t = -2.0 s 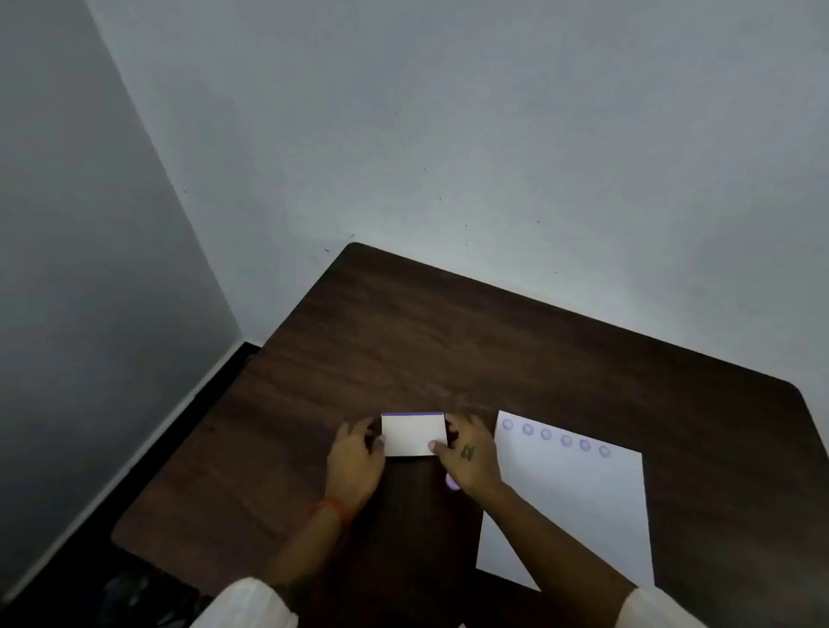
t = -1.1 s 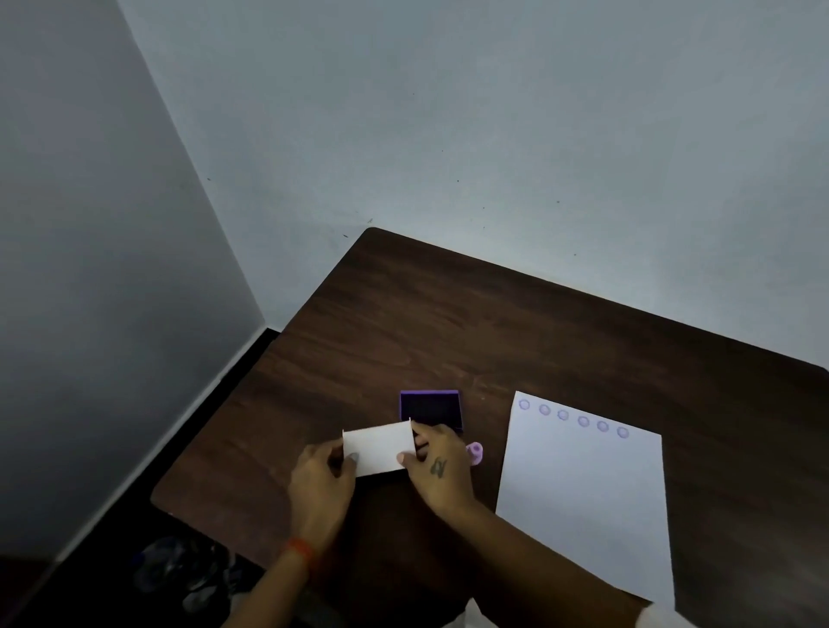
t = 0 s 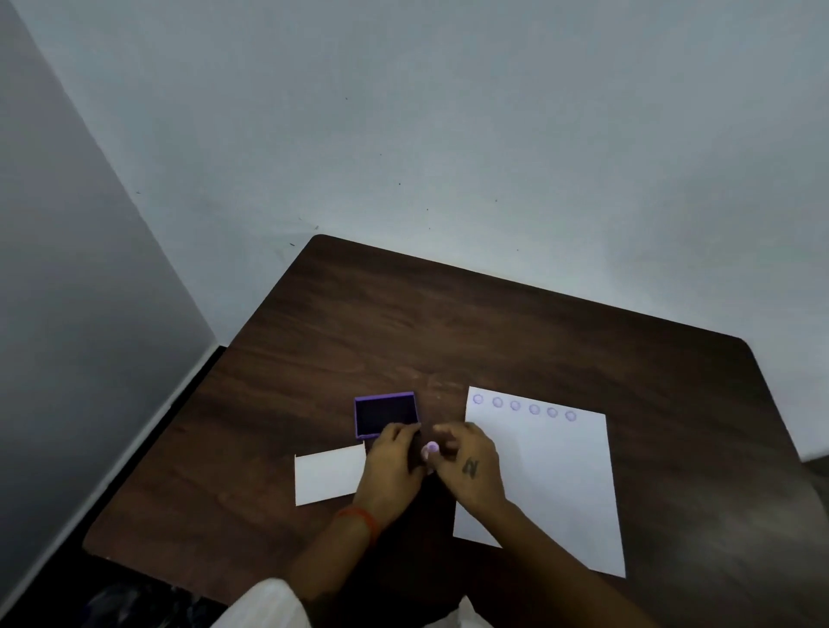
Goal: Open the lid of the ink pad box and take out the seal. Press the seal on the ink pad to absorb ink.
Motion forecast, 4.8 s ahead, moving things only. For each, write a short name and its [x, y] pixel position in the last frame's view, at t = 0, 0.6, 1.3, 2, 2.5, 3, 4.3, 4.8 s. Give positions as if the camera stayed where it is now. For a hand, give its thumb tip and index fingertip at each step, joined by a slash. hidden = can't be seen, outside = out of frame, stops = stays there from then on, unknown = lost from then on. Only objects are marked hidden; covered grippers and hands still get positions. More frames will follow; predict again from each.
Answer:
small pink stamp: [431, 449] [443, 428] [446, 433] [454, 431] [465, 424] [456, 414] [368, 416] [363, 405]
round pink stamp cap: hidden [428, 436] [431, 439] [432, 450] [430, 468] stops
left hand: [429, 455]/[423, 421] [436, 442]/[433, 422] [438, 439]/[434, 426] [441, 460]/[441, 442] [434, 478]/[430, 454] [380, 434]/[369, 394] stops
right hand: [422, 437]/[432, 428] [434, 432]/[435, 426] [436, 432]/[438, 422] [458, 431]/[450, 424] [470, 433]/[458, 423] [461, 425]/[453, 411] [377, 418]/[367, 402] [379, 410]/[365, 394]

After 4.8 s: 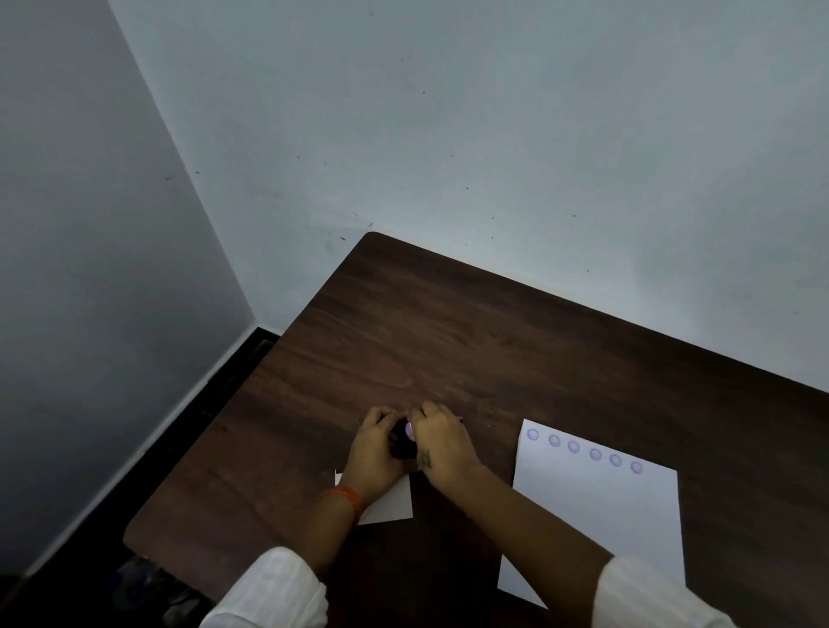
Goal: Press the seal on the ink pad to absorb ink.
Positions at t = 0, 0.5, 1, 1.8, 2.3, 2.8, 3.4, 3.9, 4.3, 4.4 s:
small pink stamp: [411, 430] [418, 430] [412, 443] [431, 439] [427, 428] [446, 438] [452, 424] [445, 428] [445, 448] [444, 447]
right hand: [426, 434]/[411, 414] [423, 423]/[424, 430] [424, 441]/[406, 426] [437, 441]/[432, 433] [432, 429]/[429, 418] [448, 443]/[445, 435] [457, 419]/[456, 428] [451, 433]/[447, 422] [449, 448]/[443, 434] [447, 447]/[442, 431]

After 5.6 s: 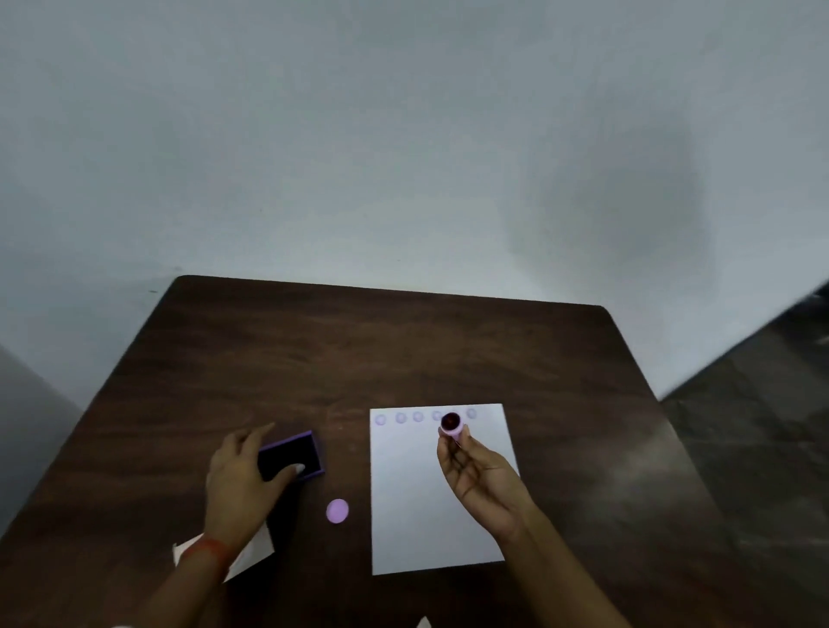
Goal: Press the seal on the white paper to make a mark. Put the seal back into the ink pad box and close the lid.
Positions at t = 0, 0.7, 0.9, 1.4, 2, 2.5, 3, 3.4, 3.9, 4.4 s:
small pink stamp: [451, 425] [522, 423] [508, 407] [489, 413] [485, 415] [485, 417] [514, 396] [495, 426] [444, 486] [425, 489]
left hand: [298, 467]/[270, 423] [475, 444]/[467, 396] [471, 446]/[463, 398] [473, 448]/[462, 398] [473, 444]/[463, 397] [473, 445]/[463, 398] [472, 438]/[463, 387] [408, 441]/[385, 387] [347, 527]/[332, 483] [352, 517]/[347, 491]
right hand: [455, 433]/[439, 423] [517, 421]/[515, 420] [504, 405]/[507, 401] [485, 416]/[488, 405] [483, 417]/[485, 406] [482, 420]/[481, 408] [510, 394]/[510, 394] [496, 430]/[487, 424] [447, 488]/[435, 488] [430, 492]/[416, 488]

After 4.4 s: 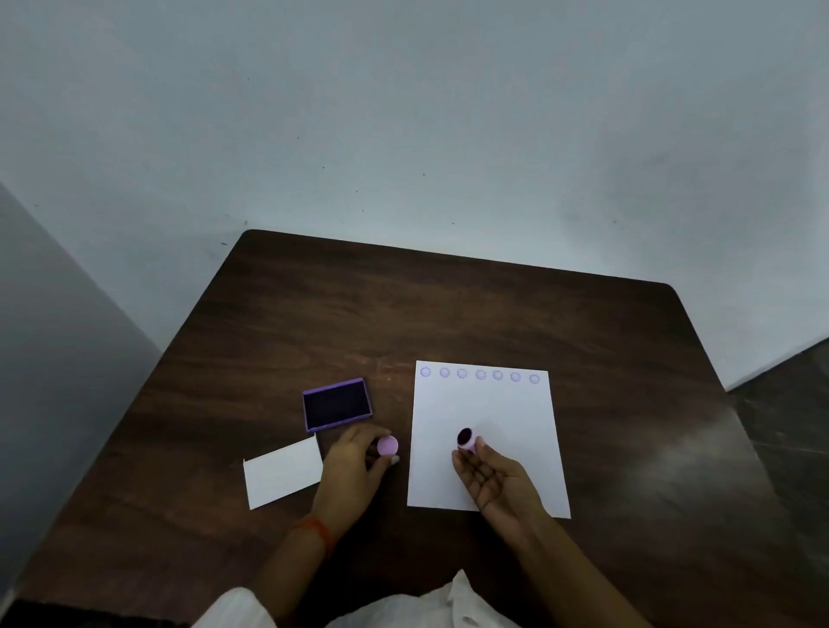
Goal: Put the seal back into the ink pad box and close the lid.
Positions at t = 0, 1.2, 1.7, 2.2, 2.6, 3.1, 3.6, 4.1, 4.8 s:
white ink pad lid: [282, 471] [282, 471] [282, 471] [282, 471] [282, 471] [282, 471] [282, 471] [291, 468] [332, 404]
small pink stamp: [466, 439] [411, 427] [414, 426] [409, 427] [404, 426] [391, 433] [383, 435] [374, 436] [374, 436]
round pink stamp cap: [387, 445] [393, 431] [397, 430] [394, 432] [390, 431] [387, 440] [386, 441] [385, 442] hidden
left hand: [396, 456]/[392, 433] [401, 436]/[398, 412] [408, 433]/[403, 415] [404, 435]/[400, 417] [397, 434]/[394, 418] [370, 451]/[360, 413] [299, 444]/[284, 413] [264, 479]/[244, 462] [310, 410]/[288, 396]
right hand: [471, 442]/[458, 436] [396, 424]/[401, 414] [401, 419]/[405, 410] [397, 421]/[402, 420] [387, 426]/[390, 424] [385, 422]/[386, 440] [333, 429]/[347, 390] [299, 468]/[312, 431] [347, 394]/[357, 374]

